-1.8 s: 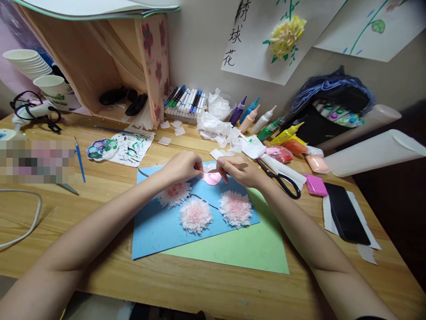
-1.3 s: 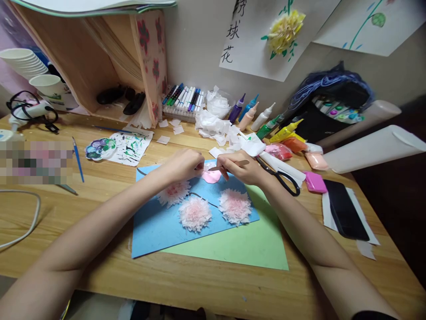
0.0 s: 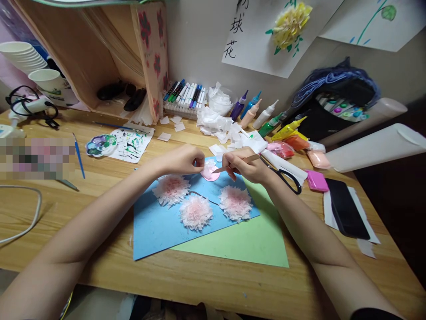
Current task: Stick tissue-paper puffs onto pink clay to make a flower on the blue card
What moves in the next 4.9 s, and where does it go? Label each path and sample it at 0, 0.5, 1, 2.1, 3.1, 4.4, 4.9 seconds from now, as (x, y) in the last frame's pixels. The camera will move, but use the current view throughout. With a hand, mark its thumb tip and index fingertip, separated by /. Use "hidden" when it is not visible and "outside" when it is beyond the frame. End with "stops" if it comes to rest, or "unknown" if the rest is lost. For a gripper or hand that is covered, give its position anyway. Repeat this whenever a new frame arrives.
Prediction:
tan craft stick tool: (238, 163) (238, 162) (230, 168) (226, 162) (216, 155) (242, 158) (236, 161)
white tissue square: (207, 172) (203, 180) (205, 167) (207, 164) (204, 165) hidden hidden
white tissue square: hidden hidden hidden hidden hidden (205, 162) (207, 181)
left hand: (202, 170)/(201, 172) (199, 176)/(199, 177) (200, 168)/(200, 169) (201, 167)/(200, 168) (195, 163)/(194, 163) (201, 161)/(196, 161) (205, 178)/(199, 180)
right hand: (224, 156)/(231, 176) (228, 152)/(231, 173) (212, 165)/(221, 178) (212, 152)/(217, 170) (207, 158)/(206, 168) (228, 162)/(228, 160) (220, 166)/(223, 173)

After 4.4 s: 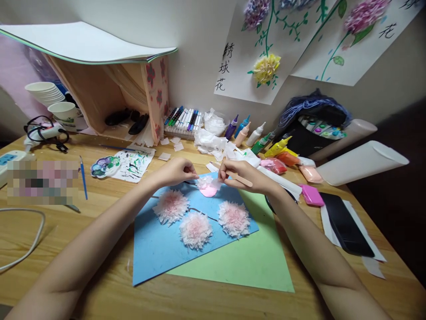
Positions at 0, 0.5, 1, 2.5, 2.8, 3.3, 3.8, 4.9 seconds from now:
tan craft stick tool: (237, 177) (231, 180) (226, 186) (225, 188) (224, 184) (221, 178) (217, 173) (219, 166)
white tissue square: (204, 180) (205, 199) (197, 196) (204, 180) stops
left hand: (199, 180)/(195, 180) (203, 197)/(198, 199) (194, 195)/(192, 195) (199, 183)/(197, 183) stops
right hand: (224, 180)/(224, 179) (216, 185)/(220, 192) (211, 189)/(216, 200) (208, 189)/(214, 197) (207, 181)/(215, 194) (205, 184)/(207, 191) (203, 174)/(208, 186) (203, 169)/(208, 182)

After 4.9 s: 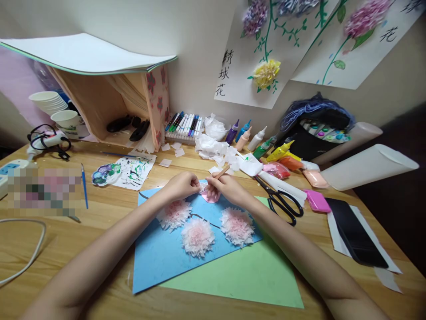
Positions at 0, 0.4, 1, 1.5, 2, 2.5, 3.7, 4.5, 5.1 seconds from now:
tan craft stick tool: (221, 172) (232, 174) (236, 176) (239, 176) (231, 184) (236, 180) (220, 176) (223, 180) (236, 168)
white tissue square: hidden hidden (217, 170) (213, 184) (204, 201) (206, 187) (205, 190) (205, 190) hidden
left hand: (199, 188)/(197, 189) (199, 178)/(197, 183) (199, 178)/(196, 182) (212, 186)/(206, 191) (204, 203)/(201, 205) (203, 190)/(201, 193) (195, 186)/(191, 186) stops
right hand: (204, 176)/(209, 189) (221, 167)/(219, 170) (226, 173)/(226, 173) (220, 176)/(222, 179) (213, 182)/(213, 198) (218, 175)/(215, 189) (204, 173)/(209, 189) (205, 177)/(209, 193) (214, 164)/(218, 181)

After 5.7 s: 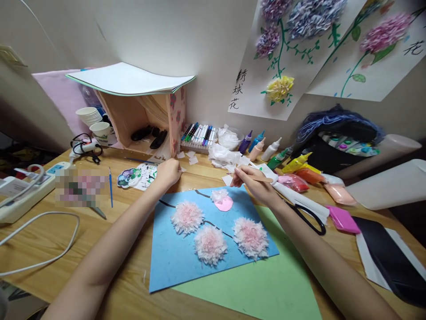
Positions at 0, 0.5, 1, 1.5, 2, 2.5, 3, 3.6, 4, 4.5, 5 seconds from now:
tan craft stick tool: (256, 178) (239, 191) (239, 192) (245, 191) (238, 198) (234, 190) (236, 192) (239, 196) (233, 197) (233, 190) (245, 183)
white tissue square: (182, 169) (206, 197) (211, 208) (219, 193) (216, 198) (212, 198) (214, 196) (212, 197) (210, 198) (213, 197) hidden
left hand: (178, 171)/(178, 171) (208, 195)/(206, 196) (213, 205)/(214, 207) (214, 196)/(216, 197) (216, 194)/(216, 196) (207, 192)/(212, 191) stops
right hand: (235, 168)/(235, 180) (222, 192)/(227, 207) (221, 190)/(224, 203) (223, 189)/(228, 205) (218, 195)/(225, 209) (218, 188)/(225, 205) (218, 189)/(226, 205) (218, 190)/(228, 210) (215, 193)/(222, 210) (216, 186)/(223, 203) (224, 178)/(227, 194)

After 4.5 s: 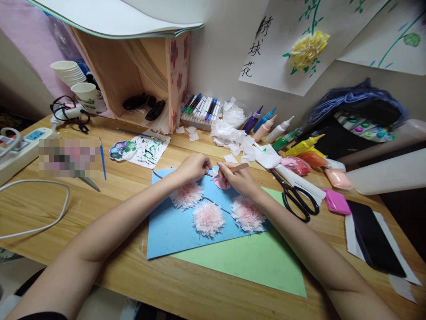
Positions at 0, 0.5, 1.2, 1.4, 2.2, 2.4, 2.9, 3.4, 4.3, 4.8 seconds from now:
tan craft stick tool: (236, 168) (250, 160) (244, 167) (245, 171) (244, 170) (243, 171) (240, 172) (242, 171) (268, 156) (262, 160)
white tissue square: (230, 158) (230, 158) (228, 158) (222, 157) (224, 153) (225, 153) (224, 154) (223, 153) (206, 157) (206, 156)
white tissue square: hidden hidden hidden hidden hidden hidden hidden hidden (240, 149) (229, 162)
left hand: (205, 170)/(211, 170) (205, 170)/(210, 169) (207, 169)/(211, 170) (217, 157)/(219, 165) (223, 154)/(222, 158) (225, 154)/(223, 158) (222, 155)/(221, 160) (226, 157)/(224, 159) (206, 149)/(204, 149) (228, 164)/(222, 168)
right hand: (218, 163)/(223, 181) (228, 154)/(229, 171) (234, 159)/(232, 160) (234, 160)/(231, 160) (234, 160)/(231, 161) (234, 160)/(231, 161) (234, 162)/(228, 166) (227, 162)/(229, 156) (244, 145)/(248, 146) (243, 148)/(238, 151)

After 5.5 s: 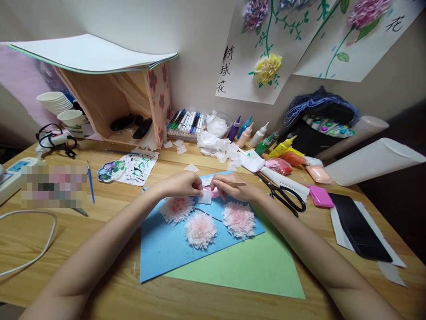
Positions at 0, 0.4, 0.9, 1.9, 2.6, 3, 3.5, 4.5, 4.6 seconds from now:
tan craft stick tool: (230, 185) (231, 183) (230, 190) (221, 174) (220, 174) (222, 172) (222, 172) (240, 163) (243, 170)
white tissue square: (205, 196) (206, 190) (206, 184) (205, 183) (205, 186) (206, 185) (206, 185) hidden hidden
left hand: (202, 195)/(200, 198) (201, 188)/(199, 191) (201, 186)/(199, 188) (201, 187)/(197, 190) (201, 187)/(198, 191) (202, 184)/(197, 190) (202, 183)/(196, 190) (191, 167)/(186, 168) (190, 164)/(185, 165)
right hand: (215, 183)/(213, 193) (215, 180)/(216, 192) (211, 186)/(217, 197) (207, 170)/(211, 185) (206, 171)/(210, 186) (207, 168)/(210, 184) (207, 168)/(210, 184) (225, 159)/(227, 173) (232, 166)/(228, 176)

